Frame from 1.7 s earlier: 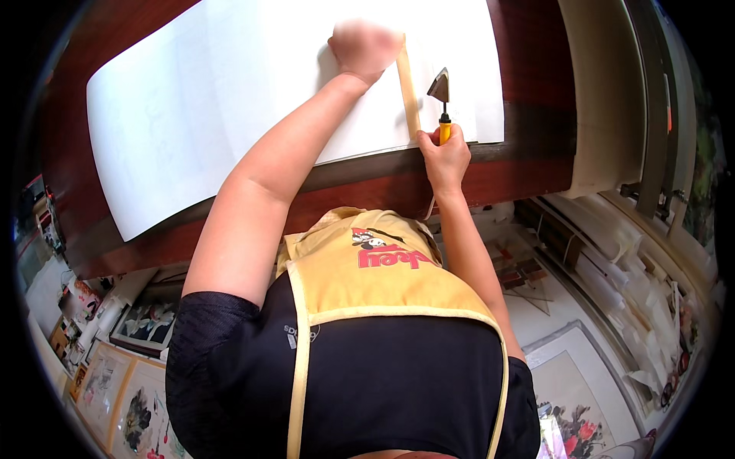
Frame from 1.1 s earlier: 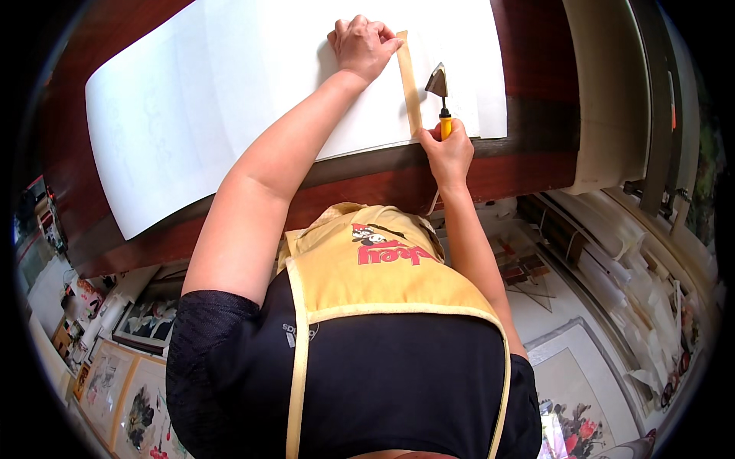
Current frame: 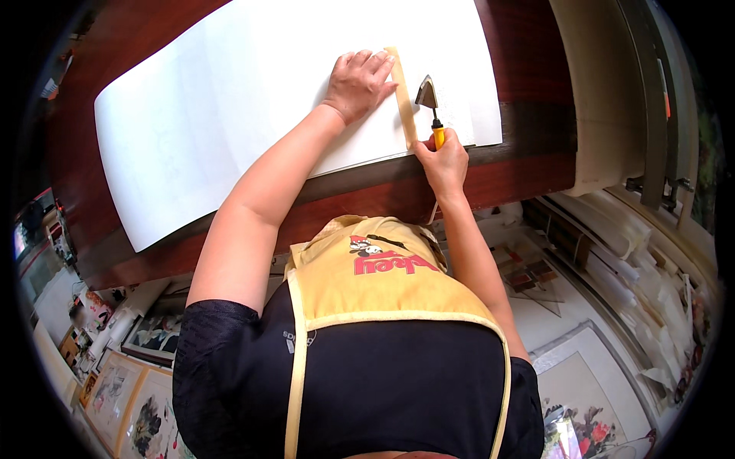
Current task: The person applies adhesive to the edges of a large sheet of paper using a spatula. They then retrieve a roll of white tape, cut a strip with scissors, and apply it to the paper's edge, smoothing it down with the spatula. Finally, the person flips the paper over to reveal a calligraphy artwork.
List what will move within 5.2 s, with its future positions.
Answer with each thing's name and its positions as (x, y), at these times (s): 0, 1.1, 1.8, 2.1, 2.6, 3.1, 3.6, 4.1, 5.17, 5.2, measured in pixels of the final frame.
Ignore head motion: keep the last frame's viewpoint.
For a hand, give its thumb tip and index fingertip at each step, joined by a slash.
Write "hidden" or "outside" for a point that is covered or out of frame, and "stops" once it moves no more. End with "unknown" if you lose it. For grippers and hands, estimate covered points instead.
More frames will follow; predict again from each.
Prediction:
small spatula-shaped iron with yellow handle: (435, 115) (434, 115) (458, 96) (453, 96) (454, 95) (440, 122) (418, 101) (410, 58) (436, 157) (446, 157)
left hand: (390, 82)/(390, 60) (399, 107)/(387, 58) (403, 135)/(385, 58) (406, 135)/(387, 59) unknown
right hand: (418, 143)/(433, 141) (418, 143)/(433, 140) (434, 120)/(450, 121) (431, 121)/(445, 122) (438, 120)/(451, 121) (454, 140)/(460, 132) (432, 117)/(439, 117) (425, 70)/(429, 70) (451, 173)/(458, 169) (457, 174)/(464, 170)

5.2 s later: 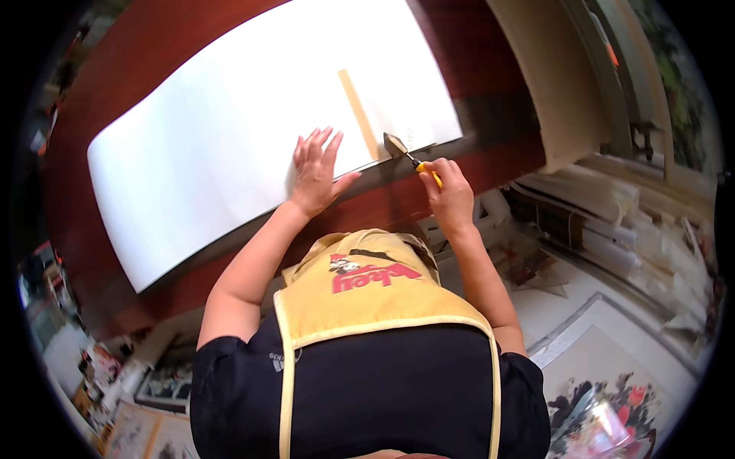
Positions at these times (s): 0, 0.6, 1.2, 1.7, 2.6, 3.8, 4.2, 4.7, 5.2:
small spatula-shaped iron with yellow handle: (411, 160) (499, 188) hidden hidden hidden hidden hidden hidden hidden
large white layered paper sheet: (270, 120) (270, 120) (273, 120) (253, 152) (326, 48) (308, 73) (308, 76) (316, 88) (315, 88)
narrow tan strip: (359, 114) (359, 114) (367, 133) (349, 174) (355, 127) (280, 145) (284, 151) (297, 165) (302, 164)
left hand: (353, 173)/(340, 134) (336, 169)/(351, 150) (343, 189)/(350, 178) (340, 223)/(336, 219) (311, 141)/(295, 138) (320, 180)/(311, 158) (350, 201)/(342, 172) (338, 185)/(325, 161) (319, 178)/(313, 169)
right hand: (424, 172)/(430, 167) (500, 192)/(495, 191) (519, 135)/(506, 130) (453, 74)/(422, 86) (506, 102)/(502, 91) (379, 151)/(373, 129) (365, 134)/(358, 132) (365, 153)/(368, 152) (363, 151)/(367, 151)

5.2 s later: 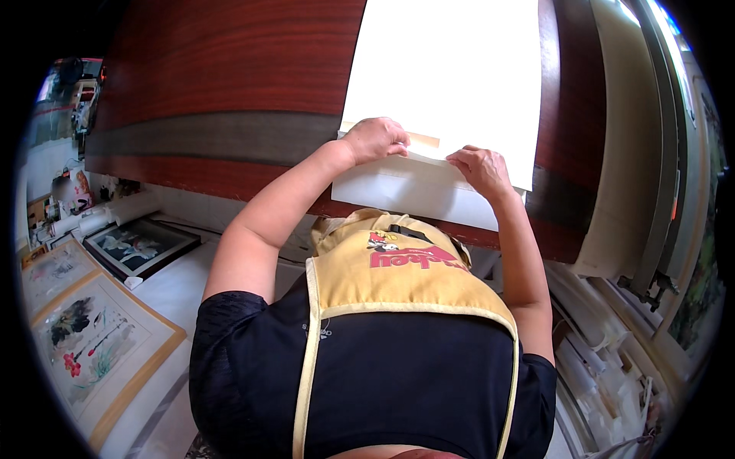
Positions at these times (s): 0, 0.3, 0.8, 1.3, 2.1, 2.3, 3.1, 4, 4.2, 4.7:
large white layered paper sheet: (446, 83) (449, 85) (448, 91) (448, 83) (447, 74) (448, 70) (443, 72) (446, 68) (445, 74) (445, 92)
left hand: (403, 156)/(402, 145) (409, 152)/(410, 149) (348, 144)/(354, 139) (366, 143)/(369, 136) (355, 124)/(348, 118) (391, 170)/(401, 146) (398, 195)/(401, 151) (392, 187)/(394, 138) stops
right hand: (452, 159)/(453, 161) (426, 160)/(426, 154) (519, 181)/(515, 173) (452, 165)/(451, 155) (415, 142)/(426, 140) (415, 142)/(426, 139) (397, 133)/(406, 132) (400, 137)/(410, 132) (434, 152)/(442, 143) (499, 167)/(510, 160)

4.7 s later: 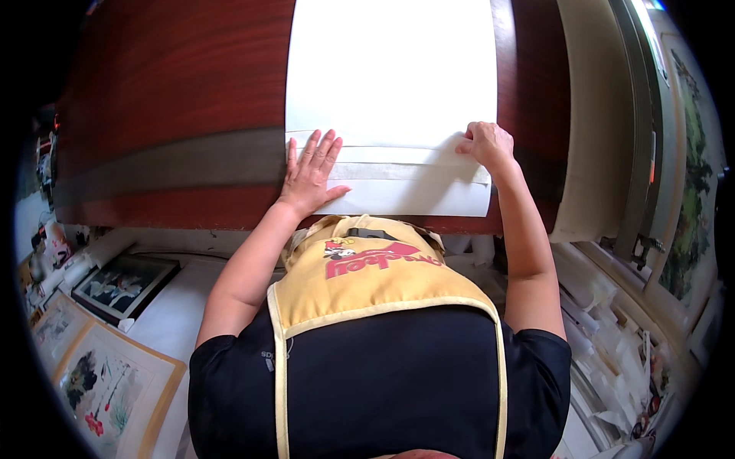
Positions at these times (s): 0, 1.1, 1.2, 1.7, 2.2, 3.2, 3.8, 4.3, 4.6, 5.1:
large white layered paper sheet: (392, 80) (393, 44) (393, 48) (391, 63) (391, 55) (394, 64) (388, 62) (391, 62) (396, 64) (400, 49)
left hand: (345, 189)/(340, 140) (372, 187)/(362, 140) (353, 186)/(339, 139) (357, 198)/(352, 157) (358, 204)/(363, 168) (363, 190)/(374, 178) (369, 191)/(375, 152) (330, 171)/(314, 124) (369, 159)/(362, 110) (396, 136)/(391, 90)
right hand: (460, 150)/(471, 140) (375, 169)/(391, 125) (376, 169)/(392, 125) (395, 149)/(400, 114) (404, 85)/(403, 65) (403, 161)/(397, 147) (409, 145)/(412, 141) (430, 161)/(451, 126) unknown

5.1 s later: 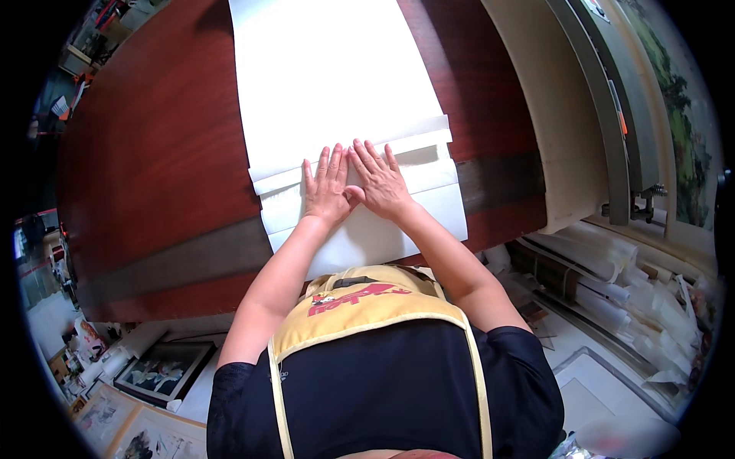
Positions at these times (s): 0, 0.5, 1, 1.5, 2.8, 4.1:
large white layered paper sheet: (339, 109) (652, 196) stops
left hand: (364, 190)/(344, 150) (292, 196)/(263, 168) (283, 177)/(254, 155) (435, 237)/(444, 204) (516, 179)/(515, 162) (496, 241)/(511, 228)
right hand: (345, 191)/(352, 149) (402, 157)/(423, 122) (469, 236)/(495, 223) (516, 283)/(525, 280) (687, 305)/(690, 306) (590, 267)/(599, 268)

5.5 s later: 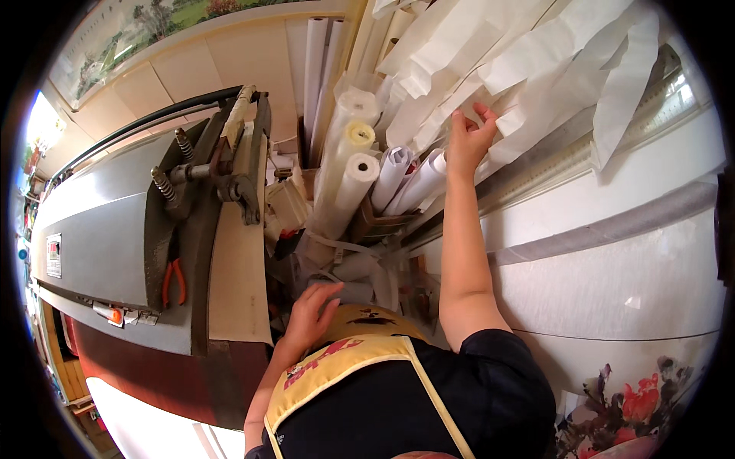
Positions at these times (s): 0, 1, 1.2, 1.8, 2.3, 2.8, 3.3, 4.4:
long translucent white tape strip: hidden hidden hidden (477, 169) (486, 170) (479, 202) (518, 199) (337, 286)
wide translucent white strip: (534, 98) (539, 86) (541, 85) (514, 104) (495, 118) (462, 119) (459, 116) hidden
left hand: (337, 302)/(339, 286) (330, 309)/(334, 296) (351, 294)/(356, 279) (460, 132)/(462, 142) (430, 168)/(439, 162) (414, 159)/(420, 157) (405, 157)/(413, 156) (295, 340)/(295, 340)
right hand: (457, 111)/(476, 107) (482, 96)/(488, 109) (479, 112)/(483, 119) (474, 161)/(467, 161) (496, 173)/(483, 161) (471, 195)/(476, 208) (506, 200)/(494, 193) (372, 223)/(359, 221)

